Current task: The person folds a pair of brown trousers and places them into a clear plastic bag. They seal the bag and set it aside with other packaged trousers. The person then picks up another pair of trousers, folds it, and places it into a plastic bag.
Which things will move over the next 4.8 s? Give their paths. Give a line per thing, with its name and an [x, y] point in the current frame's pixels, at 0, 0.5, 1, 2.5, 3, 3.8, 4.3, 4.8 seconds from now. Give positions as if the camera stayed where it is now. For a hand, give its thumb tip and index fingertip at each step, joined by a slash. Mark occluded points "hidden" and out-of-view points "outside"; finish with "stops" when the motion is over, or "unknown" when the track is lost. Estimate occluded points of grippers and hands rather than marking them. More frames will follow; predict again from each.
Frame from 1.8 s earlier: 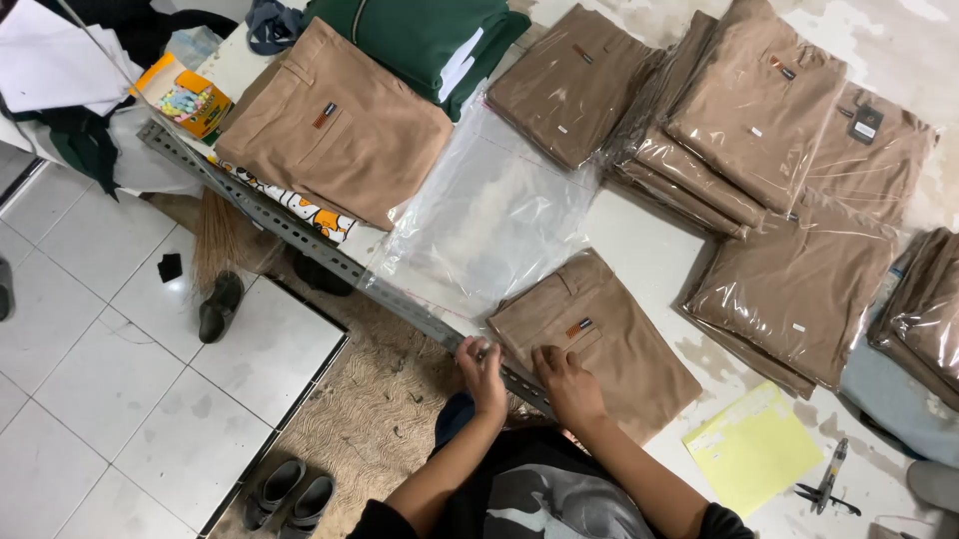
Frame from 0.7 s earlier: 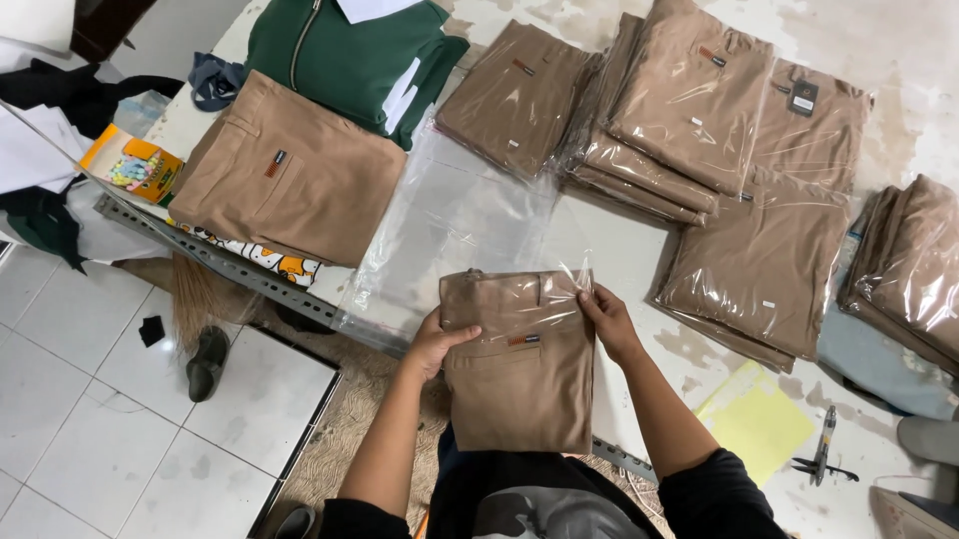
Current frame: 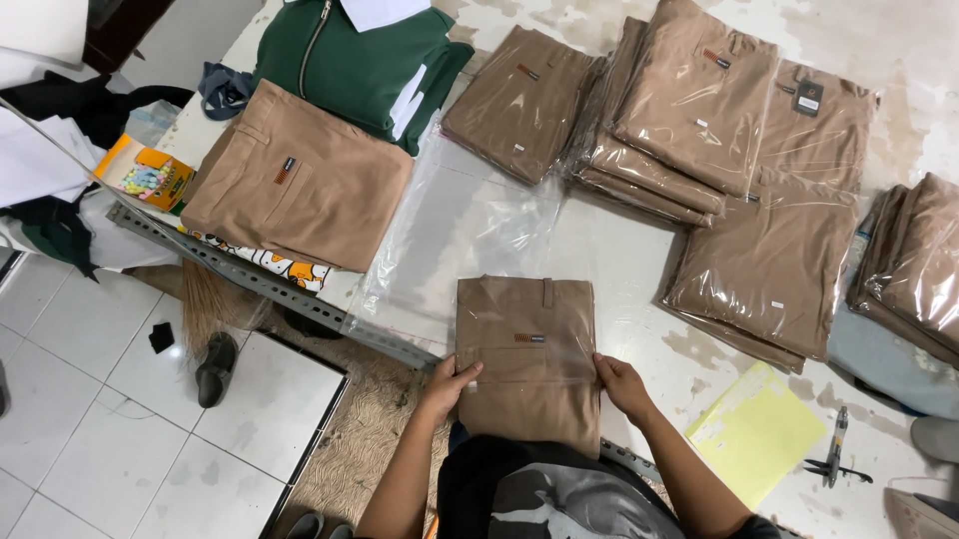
folded brown trousers: [527, 364] [530, 366] [546, 389] [561, 334] [580, 344] [591, 314] [515, 291] [511, 306]
clear plastic bag: [524, 299] [529, 324] [544, 366] [561, 334] [580, 344] [591, 314] [515, 291] [511, 306]
left hand: [487, 361]/[480, 350] [482, 373]/[479, 365] [491, 398]/[494, 394] [497, 397]/[507, 386] [511, 388]/[506, 360] [551, 408]/[525, 393] [543, 381]/[558, 369] [463, 399]/[437, 369]
right hand: [597, 354]/[592, 379] [597, 369]/[593, 393] [612, 397]/[606, 407] [636, 393]/[626, 362] [638, 397]/[651, 358] [657, 358]/[658, 318] [466, 388]/[443, 376] [554, 405]/[590, 346]

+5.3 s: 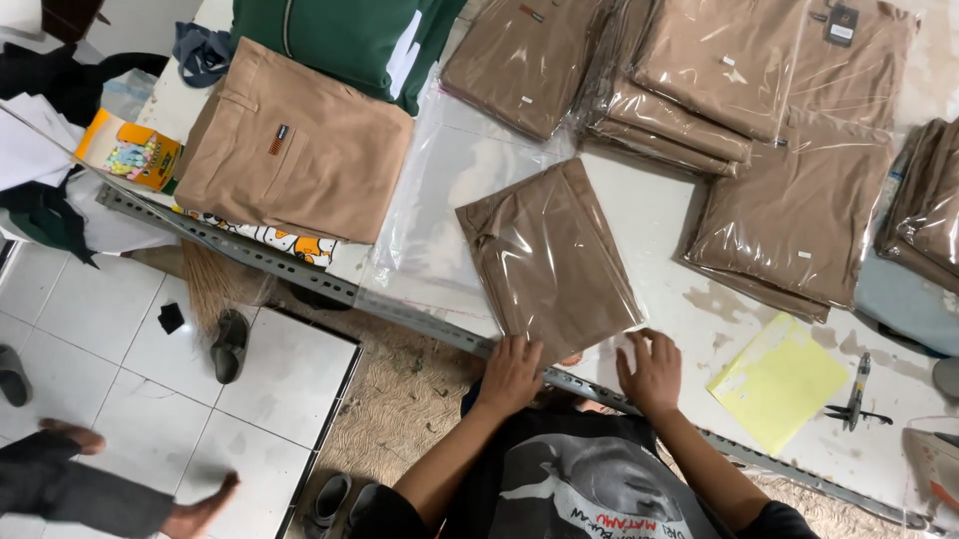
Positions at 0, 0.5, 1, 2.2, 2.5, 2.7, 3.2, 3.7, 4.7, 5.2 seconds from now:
folded brown trousers: [550, 262] [548, 256] [547, 250] [543, 254] [553, 266] [553, 268] [550, 268] [551, 268] [570, 256] [570, 258]
clear plastic bag: [550, 262] [548, 256] [547, 250] [543, 254] [553, 266] [553, 268] [550, 268] [551, 268] [571, 259] [571, 261]
left hand: [539, 370]/[539, 343] [544, 358]/[549, 356] [547, 350]/[554, 344] [538, 363]/[540, 364] [556, 398]/[519, 374] [544, 393]/[548, 397] [540, 389]/[539, 386] [548, 383]/[524, 373] [551, 392]/[542, 386] [548, 395]/[544, 385]
right hand: [620, 348]/[627, 330] [549, 368]/[534, 341] [559, 349]/[547, 310] [518, 296]/[509, 268] [620, 363]/[616, 337] [665, 337]/[680, 321] [662, 318]/[668, 317] [645, 329]/[633, 298] [552, 391]/[548, 385] [548, 390]/[547, 386]

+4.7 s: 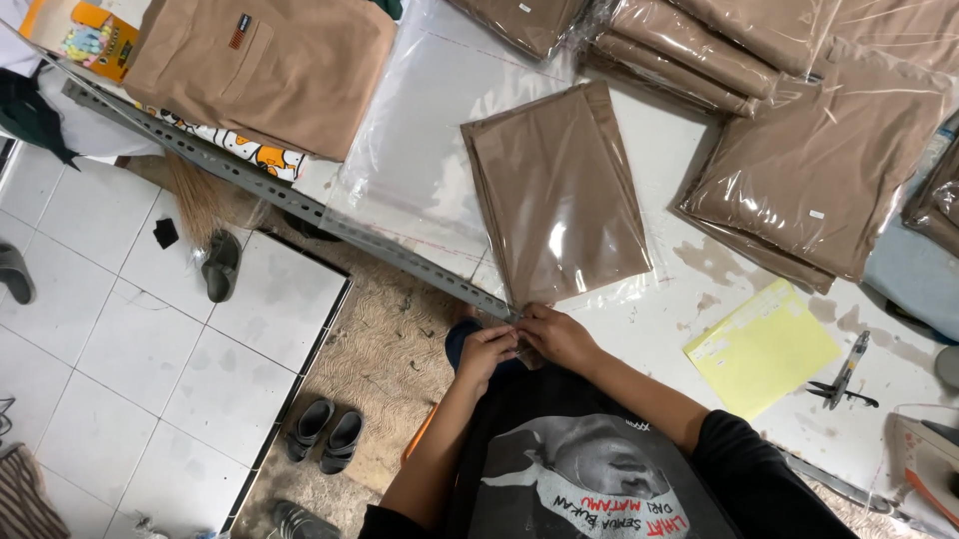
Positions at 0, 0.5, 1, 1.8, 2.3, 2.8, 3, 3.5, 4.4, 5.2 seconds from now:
thin adhesive backing strip: hidden hidden hidden [741, 337] [756, 350] [773, 363] stops
left hand: [520, 336]/[513, 329] [515, 338]/[514, 328] [513, 320]/[512, 317] [485, 318]/[494, 321] [544, 321]/[553, 299] [540, 315]/[549, 307] [541, 323]/[551, 309] [536, 332]/[546, 323] [535, 315]/[538, 304] [533, 306]/[532, 294]
right hand: [518, 333]/[514, 327] [514, 332]/[513, 328] [516, 334]/[514, 328] [864, 347]/[857, 342] [623, 310]/[614, 290] [595, 310]/[590, 299] [589, 323]/[589, 307] [587, 339]/[589, 309] [590, 298]/[594, 296] [639, 296]/[643, 287]

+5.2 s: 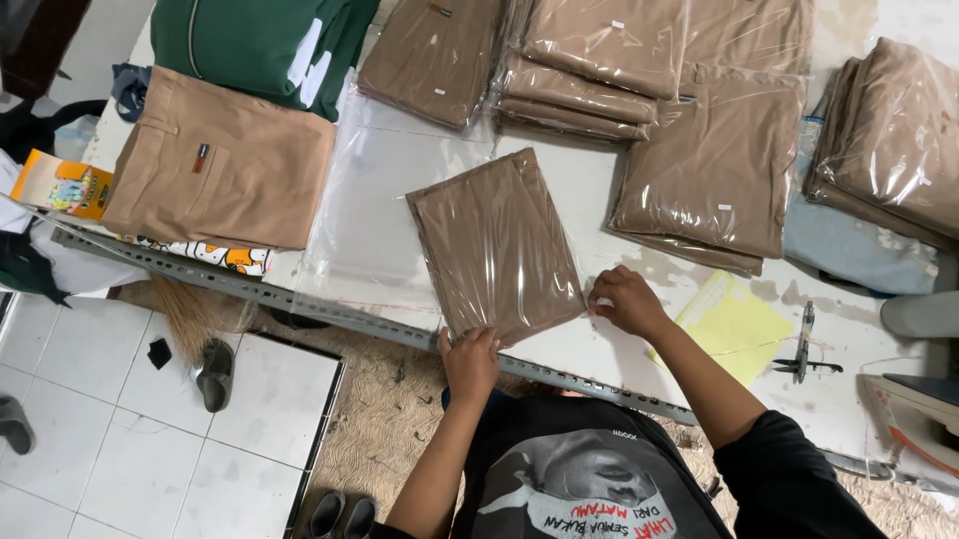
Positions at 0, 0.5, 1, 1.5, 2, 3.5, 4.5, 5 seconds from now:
left hand: [496, 340]/[494, 330] [496, 339]/[494, 331] [496, 367]/[483, 341] [454, 365]/[458, 359] [476, 364]/[461, 353] [440, 275]/[412, 231] [496, 324]/[506, 293] [634, 355]/[656, 331]
right hand: [593, 312]/[595, 303] [604, 291]/[606, 280] [570, 306]/[570, 294] [484, 348]/[478, 337] [482, 343]/[478, 320] [538, 308]/[583, 274] [645, 337]/[646, 335] [705, 305]/[717, 299]

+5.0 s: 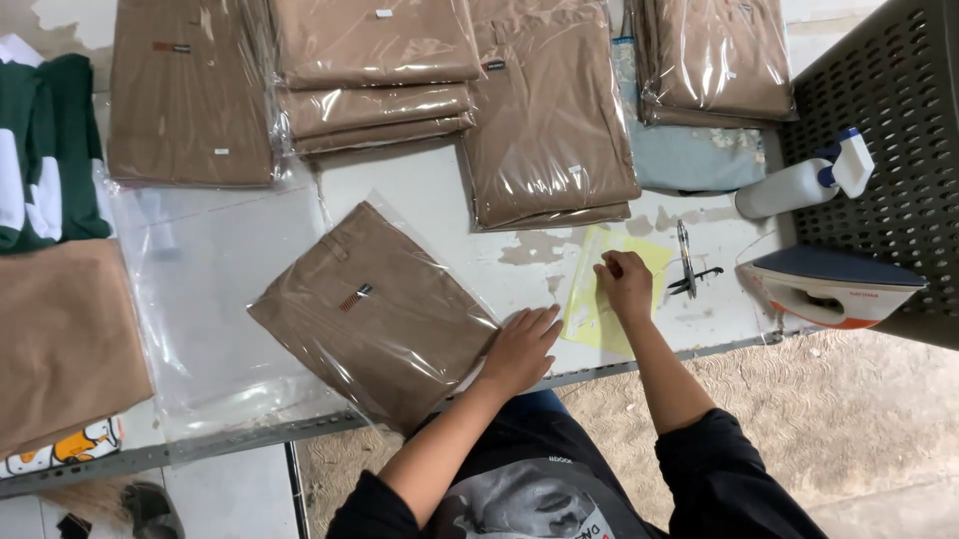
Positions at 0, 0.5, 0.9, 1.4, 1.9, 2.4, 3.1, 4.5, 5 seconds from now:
yellow sticker sheet: [614, 290] [614, 290] [618, 291] [618, 290] [618, 291] [614, 291] [601, 302] [595, 312] [565, 315]
small white size sticker: hidden hidden hidden hidden hidden hidden [630, 254] [417, 385] hidden
left hand: [552, 357]/[562, 324] [569, 374]/[579, 312] [573, 383]/[583, 311] [567, 384]/[583, 313] [563, 379]/[582, 313] [561, 375]/[580, 313] [553, 372]/[566, 330] [403, 425]/[398, 385] [439, 404]/[427, 371]
right hand: [597, 268]/[605, 257] [593, 269]/[599, 261] [597, 269]/[601, 263] [598, 268]/[604, 262] [597, 267]/[602, 262] [599, 261]/[601, 260] [635, 248]/[638, 249] [542, 361]/[557, 339] [523, 376]/[521, 353]

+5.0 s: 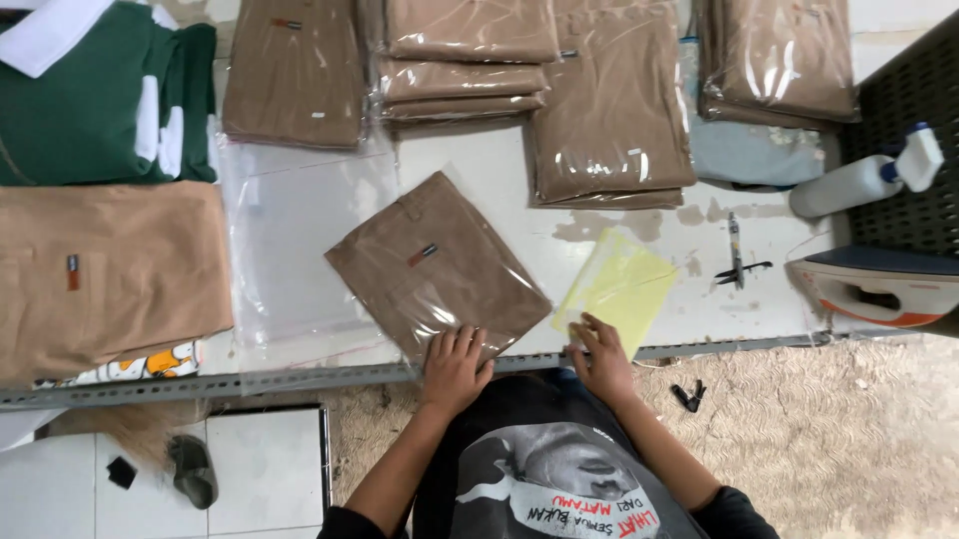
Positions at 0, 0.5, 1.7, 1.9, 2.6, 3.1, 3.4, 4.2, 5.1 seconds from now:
folded brown trousers: [439, 275] [437, 274] [451, 296] [458, 311] [523, 293] [446, 305] [442, 305] [566, 263] [774, 37]
clear plastic bag: [439, 275] [437, 274] [451, 296] [458, 311] [523, 293] [446, 305] [442, 305] [566, 263] [774, 37]
yellow sticker sheet: [616, 293] [610, 294] [645, 266] stops
small white size sticker: hidden hidden [477, 349] [468, 372] [526, 361] [446, 361] [440, 357] [587, 324] hidden
left hand: [491, 362]/[483, 329] [497, 353]/[488, 321] [422, 348]/[416, 343] [408, 366]/[411, 344] [444, 321]/[459, 311] [378, 337]/[387, 330] [373, 329]/[370, 318] [512, 296]/[512, 289] [720, 74]/[674, 62]
right hand: [571, 346]/[571, 325] [668, 300]/[671, 285] [492, 289]/[514, 276] [504, 299]/[505, 301] [586, 301]/[593, 318] [497, 298]/[505, 311] [493, 300]/[499, 292] [648, 279]/[652, 257] [839, 52]/[882, 10]

